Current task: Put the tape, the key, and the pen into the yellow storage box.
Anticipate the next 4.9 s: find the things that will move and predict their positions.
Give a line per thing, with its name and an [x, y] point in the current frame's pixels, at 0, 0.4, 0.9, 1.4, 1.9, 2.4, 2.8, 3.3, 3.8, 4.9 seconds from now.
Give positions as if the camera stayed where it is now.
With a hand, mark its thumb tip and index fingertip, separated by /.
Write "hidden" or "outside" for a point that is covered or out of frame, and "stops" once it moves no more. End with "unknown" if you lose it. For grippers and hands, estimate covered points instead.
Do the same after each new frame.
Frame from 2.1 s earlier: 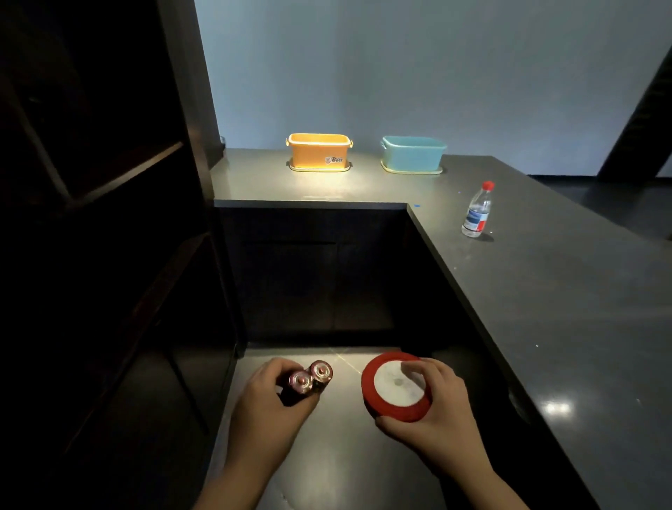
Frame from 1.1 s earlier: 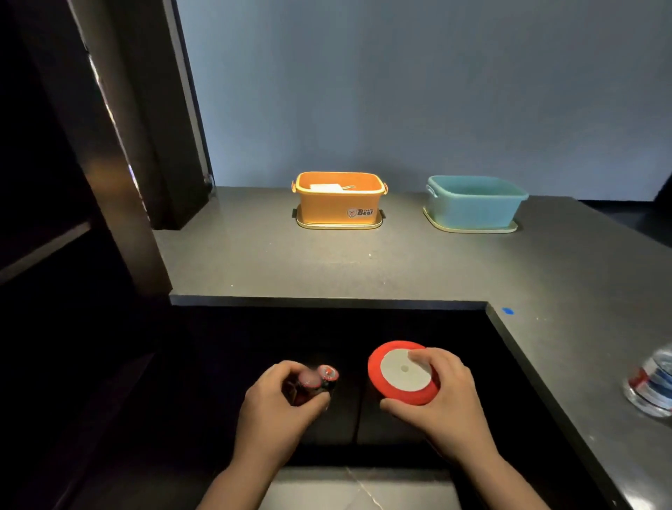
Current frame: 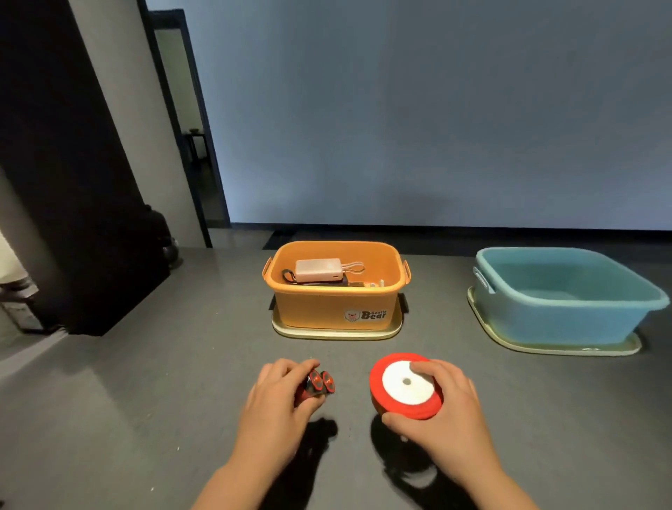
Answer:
pair of red and black batteries: [317, 384] [317, 307] [307, 262] hidden hidden hidden hidden hidden hidden hidden
red tape roll with white core: [406, 386] [390, 320] [364, 258] [357, 281] [346, 285] [338, 293] [327, 293] [326, 284] [326, 284] hidden
left hand: [327, 393]/[321, 354] [327, 318]/[323, 292] [316, 268]/[313, 250] [309, 288]/[309, 286] [304, 284]/[311, 275] [305, 272]/[310, 271] [304, 277]/[307, 281] [311, 293]/[317, 284] [375, 320]/[384, 313] unknown
right hand: [382, 425]/[410, 372] [371, 354]/[395, 310] [344, 282]/[374, 250] [349, 296]/[364, 259] [338, 296]/[342, 272] [347, 289]/[349, 279] [337, 293]/[335, 289] [362, 299]/[363, 280] [453, 351]/[456, 330] unknown

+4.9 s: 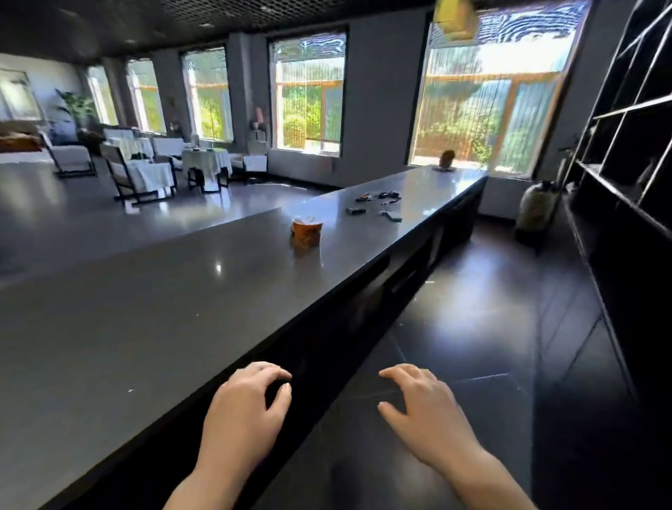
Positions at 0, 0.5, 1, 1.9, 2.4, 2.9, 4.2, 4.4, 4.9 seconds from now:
left hand: [288, 383]/[294, 375] [365, 296]/[370, 293] [414, 230]/[416, 230] [427, 202]/[428, 202] [435, 194]/[435, 194] [426, 195]/[426, 195] [372, 194]/[369, 193] [369, 197]/[366, 195] [375, 200]/[371, 196]
right hand: [377, 397]/[373, 367] [413, 309]/[411, 294] [444, 245]/[444, 237] [447, 208]/[444, 205] [452, 200]/[449, 198] [440, 195]/[436, 193] [393, 191]/[389, 188] [390, 194]/[387, 191] [392, 194]/[394, 193]

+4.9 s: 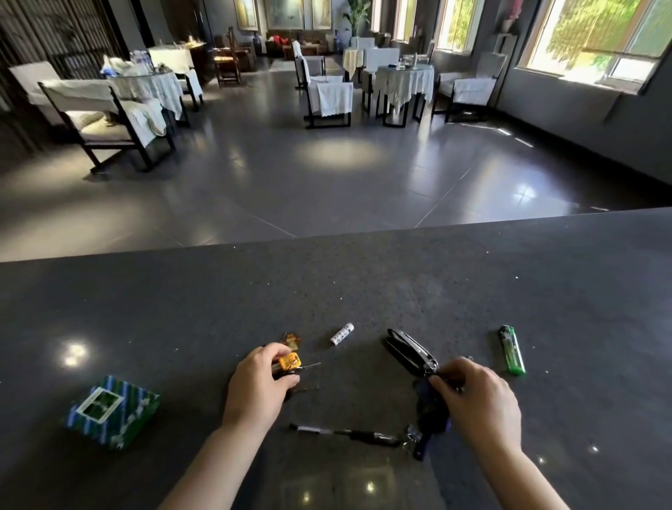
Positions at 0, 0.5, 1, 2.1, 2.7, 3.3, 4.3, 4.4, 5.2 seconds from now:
key bunch with orange tag: [290, 364] [201, 390] outside hidden hidden hidden hidden hidden hidden
key bunch with blue fob: [428, 400] [390, 363] outside hidden hidden hidden hidden hidden hidden
left hand: [297, 375]/[293, 352] [202, 404]/[193, 381] unknown
right hand: [430, 378]/[439, 377] [378, 354]/[399, 362] outside unknown

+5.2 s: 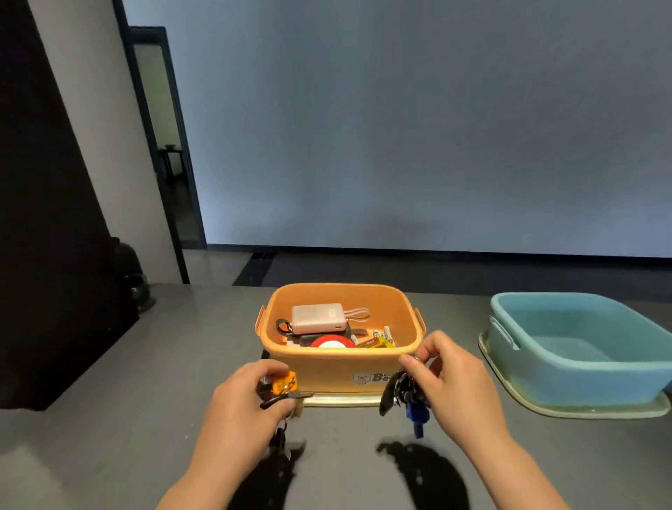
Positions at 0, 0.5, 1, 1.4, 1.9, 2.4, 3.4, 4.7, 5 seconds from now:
key bunch with orange tag: [281, 391] [302, 292] [295, 330] [288, 334] [294, 334] hidden hidden hidden hidden
key bunch with blue fob: [406, 396] [380, 306] [319, 312] [304, 336] [310, 337] hidden hidden hidden hidden
left hand: [297, 404]/[296, 373] [312, 296]/[309, 273] [300, 329]/[305, 310] [287, 331]/[297, 323] [297, 349]/[302, 339] [427, 453]/[435, 434] unknown
right hand: [401, 355]/[423, 368] [386, 285]/[400, 295] [325, 295]/[339, 300] [307, 328]/[316, 325] [322, 348]/[328, 342] outside/[529, 498] unknown

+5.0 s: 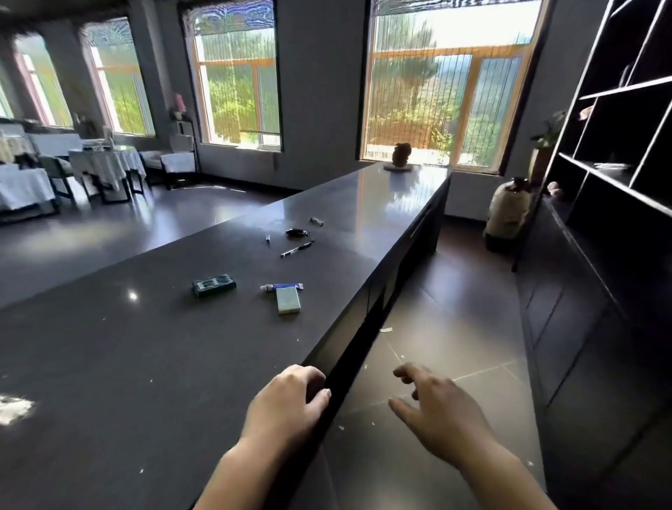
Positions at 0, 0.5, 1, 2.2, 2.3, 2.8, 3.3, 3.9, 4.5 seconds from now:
black pen: [297, 249] [297, 249] [297, 249] [297, 247] [293, 246] [266, 237] [279, 242] [292, 235] [301, 232]
left hand: [331, 387]/[328, 376] [365, 286]/[362, 283] [361, 243]/[360, 242] [302, 245]/[298, 246] [296, 244]/[294, 246] [269, 235]/[265, 236] [282, 240]/[279, 241] [294, 232]/[293, 234] [301, 227]/[304, 227]
right hand: [385, 396]/[387, 371] [402, 298]/[403, 289] [398, 246]/[396, 242] [320, 224]/[315, 223] [315, 224]/[310, 223] [305, 226]/[302, 224] [306, 238]/[309, 233] [314, 231]/[316, 228] [308, 220]/[306, 219]

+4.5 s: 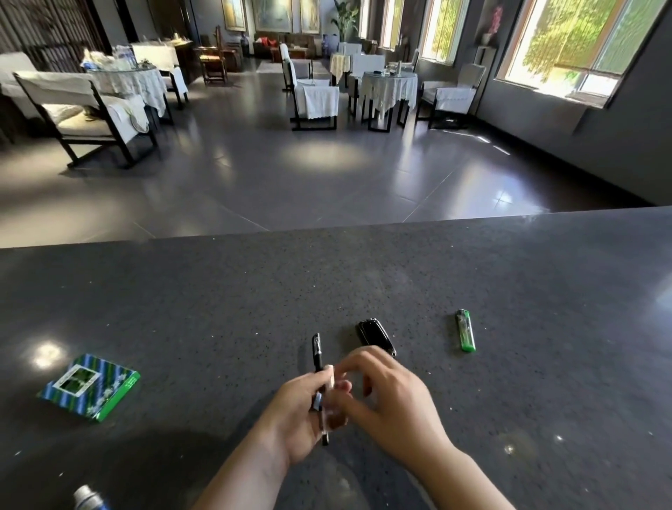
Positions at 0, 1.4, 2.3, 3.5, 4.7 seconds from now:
black pen: [320, 387] [335, 349] [305, 351] hidden hidden
black car key fob: [376, 338] [473, 322] [393, 346] hidden hidden
left hand: [337, 368]/[350, 373] [343, 355]/[342, 361] [313, 353]/[307, 368] unknown
right hand: [327, 393]/[338, 376] [464, 319]/[487, 308] [388, 361]/[388, 330] unknown

